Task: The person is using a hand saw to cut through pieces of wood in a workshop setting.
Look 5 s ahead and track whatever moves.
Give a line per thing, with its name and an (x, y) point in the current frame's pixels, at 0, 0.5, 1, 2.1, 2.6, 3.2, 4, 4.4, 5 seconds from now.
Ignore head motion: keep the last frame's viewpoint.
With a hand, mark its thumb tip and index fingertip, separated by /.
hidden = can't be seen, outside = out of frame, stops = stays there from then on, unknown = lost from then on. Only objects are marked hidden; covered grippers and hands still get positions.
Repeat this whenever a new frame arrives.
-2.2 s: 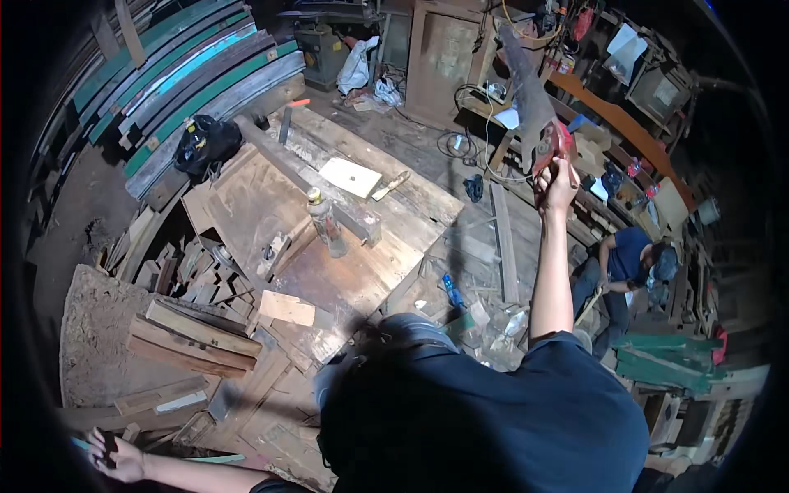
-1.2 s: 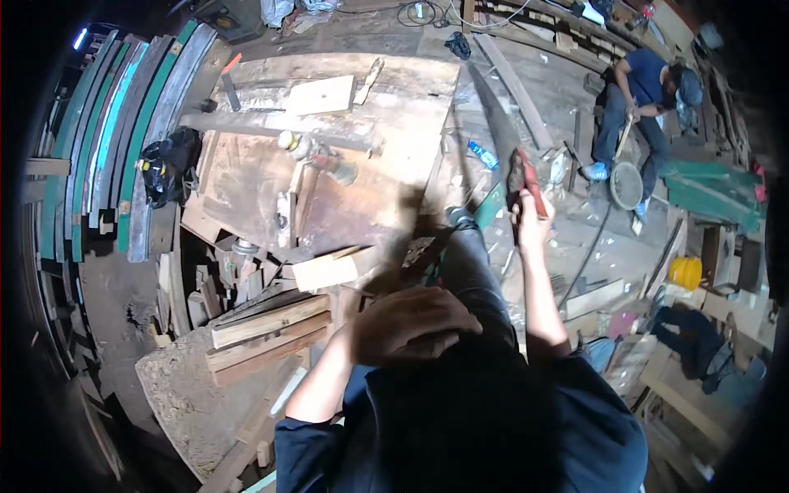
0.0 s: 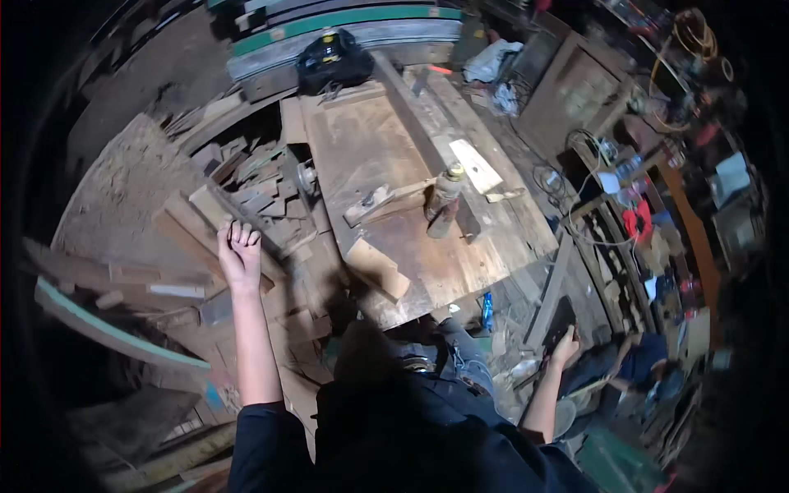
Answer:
hand saw with red handle: (561, 323) (522, 328) (452, 344) (335, 453) (320, 458) (285, 447) (263, 429) (308, 473) (309, 467)
left hand: (225, 222)/(229, 220) (237, 442)/(239, 442) (277, 492)/(275, 490) (341, 458)/(333, 451) (314, 473)/(307, 468) (280, 463)/(270, 464) (265, 442)/(256, 439) (321, 479)/(311, 481) (309, 487)/(301, 473)
right hand: (570, 325)/(570, 321) (537, 318)/(537, 309) (475, 348)/(479, 340) (378, 472)/(371, 468) (395, 436)/(376, 422) (381, 411)/(371, 398) (316, 331)/(322, 325) (313, 300)/(323, 296) (313, 291)/(320, 287)

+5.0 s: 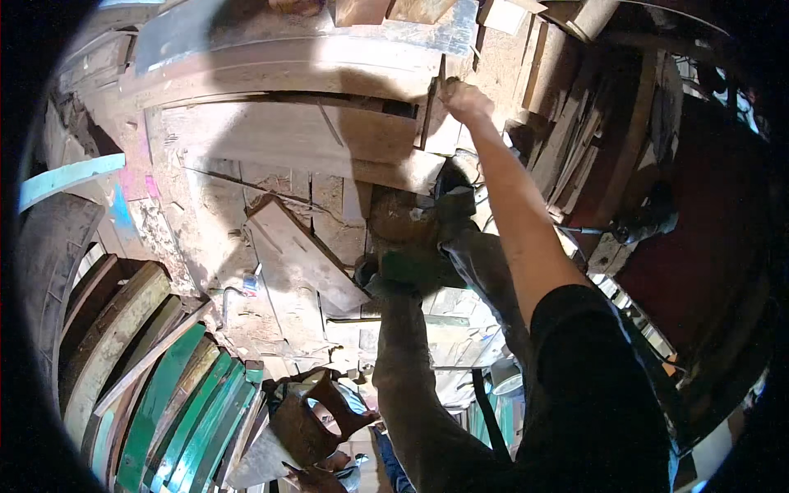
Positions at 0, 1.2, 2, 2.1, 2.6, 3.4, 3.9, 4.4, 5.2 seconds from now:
hand saw with red handle: (296, 431) outside hidden hidden hidden outside outside hidden hidden
small thin wood strip: (435, 99) outside hidden hidden (671, 476) (654, 451) (658, 454) (664, 443) (659, 443)
right hand: (442, 89)/(454, 87) outside/(646, 492) outside unknown

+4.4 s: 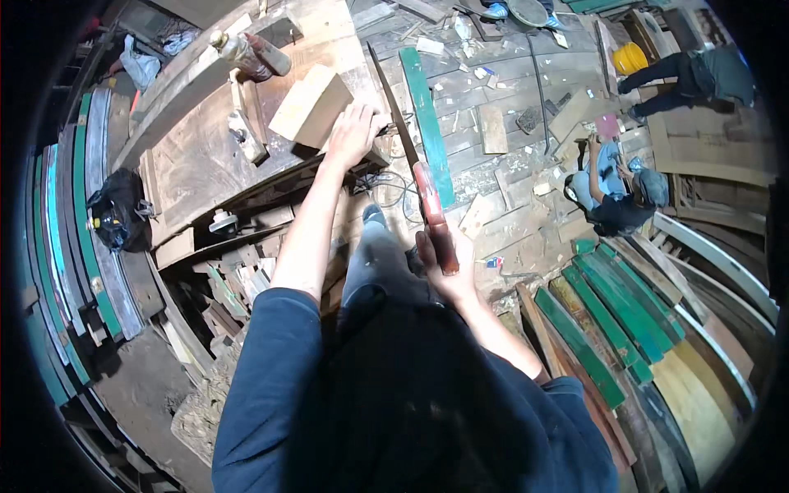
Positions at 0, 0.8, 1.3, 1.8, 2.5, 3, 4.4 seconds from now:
hand saw with red handle: (407, 142) (393, 165) (407, 189) (385, 165) (384, 162) (385, 143) (367, 107)
left hand: (380, 123)/(374, 112) (382, 120)/(375, 114) (382, 116)/(376, 108) (380, 110)/(375, 106) (368, 108)/(370, 103) stops
right hand: (417, 238)/(426, 237) (404, 274)/(411, 263) (425, 308)/(432, 298) (399, 264)/(406, 253) (393, 258)/(402, 250) (400, 233)/(403, 229) (381, 168)/(388, 173)

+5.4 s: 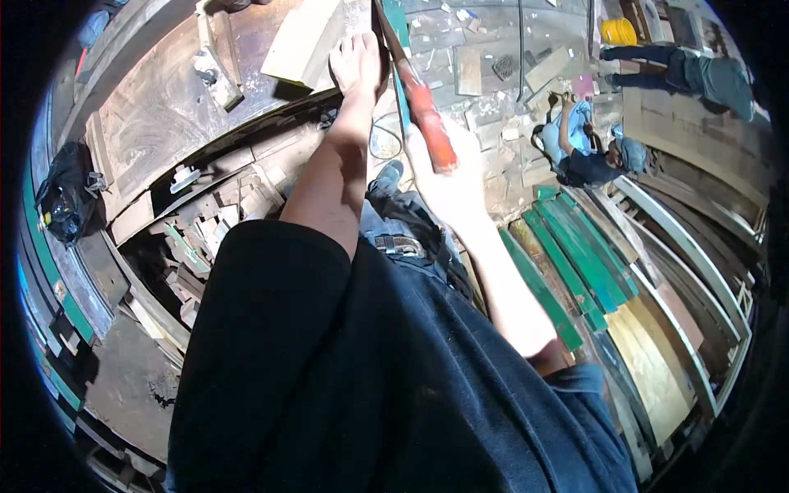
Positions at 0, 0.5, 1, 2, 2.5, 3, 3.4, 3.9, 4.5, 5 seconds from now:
hand saw with red handle: (397, 52) (403, 56) (412, 90) (401, 89) (514, 134) (477, 176) (494, 88) (403, 63) (401, 80) (400, 72)
left hand: (362, 47)/(361, 39) (369, 46)/(367, 39) (369, 48)/(368, 41) (372, 47)/(371, 41) (383, 55)/(370, 39) (382, 79)/(382, 60) (381, 45)/(383, 36) (369, 27)/(365, 4) (371, 25)/(367, 1) (369, 31)/(370, 4)
right hand: (402, 136)/(408, 138) (419, 140)/(425, 150) (425, 178)/(429, 181) (409, 176)/(414, 178) (496, 250)/(496, 237) (490, 188)/(475, 190) (481, 174)/(477, 194) (425, 152)/(421, 173) (421, 169)/(415, 189) (426, 156)/(423, 183)

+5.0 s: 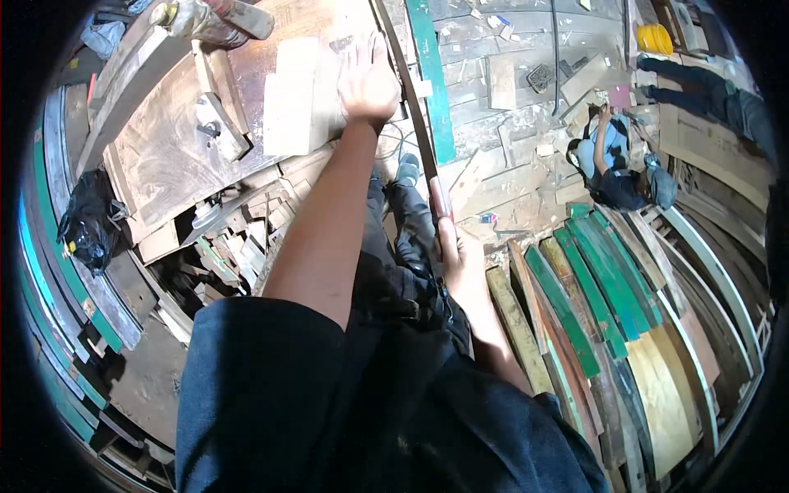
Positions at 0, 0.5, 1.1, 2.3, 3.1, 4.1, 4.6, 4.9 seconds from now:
right hand: (444, 222)/(440, 247) (450, 237)/(447, 260) (439, 222)/(439, 243) (448, 216)/(445, 247) (447, 243)/(442, 257) (439, 220)/(441, 247) (452, 238)/(446, 266) (441, 229)/(441, 253)

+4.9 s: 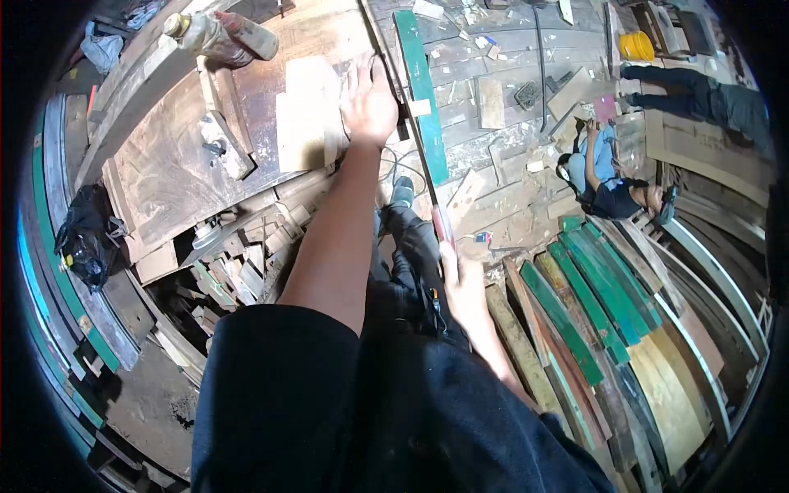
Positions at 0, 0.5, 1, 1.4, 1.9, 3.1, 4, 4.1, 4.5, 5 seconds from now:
hand saw with red handle: (418, 142) (417, 149) (418, 118) (419, 126) (417, 152) (420, 115) (515, 140) (523, 157) (517, 201) (496, 185)
left hand: (379, 82)/(375, 57) (380, 83)/(380, 53) (378, 83)/(379, 51) (384, 81)/(382, 51) (377, 85)/(372, 58) (385, 82)/(382, 52) (379, 75)/(372, 51) (383, 74)/(377, 52) (394, 103)/(388, 72) (382, 120)/(384, 101)
right hand: (444, 242)/(445, 267) (439, 253)/(434, 265) (437, 218)/(435, 234) (440, 211)/(437, 230) (439, 254)/(435, 262) (439, 187)/(436, 208) (508, 290)/(513, 237) (511, 235)/(517, 229) (521, 257)/(520, 261) (499, 272)/(499, 272)

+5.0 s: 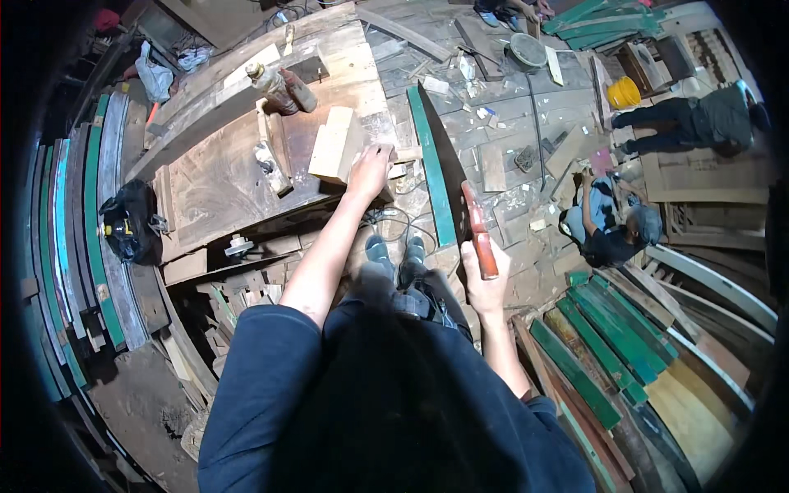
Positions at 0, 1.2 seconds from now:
hand saw with red handle: (454, 179) (418, 180)
left hand: (387, 162)/(389, 148) (391, 144)/(388, 124)
right hand: (464, 244)/(467, 249) (424, 253)/(429, 261)

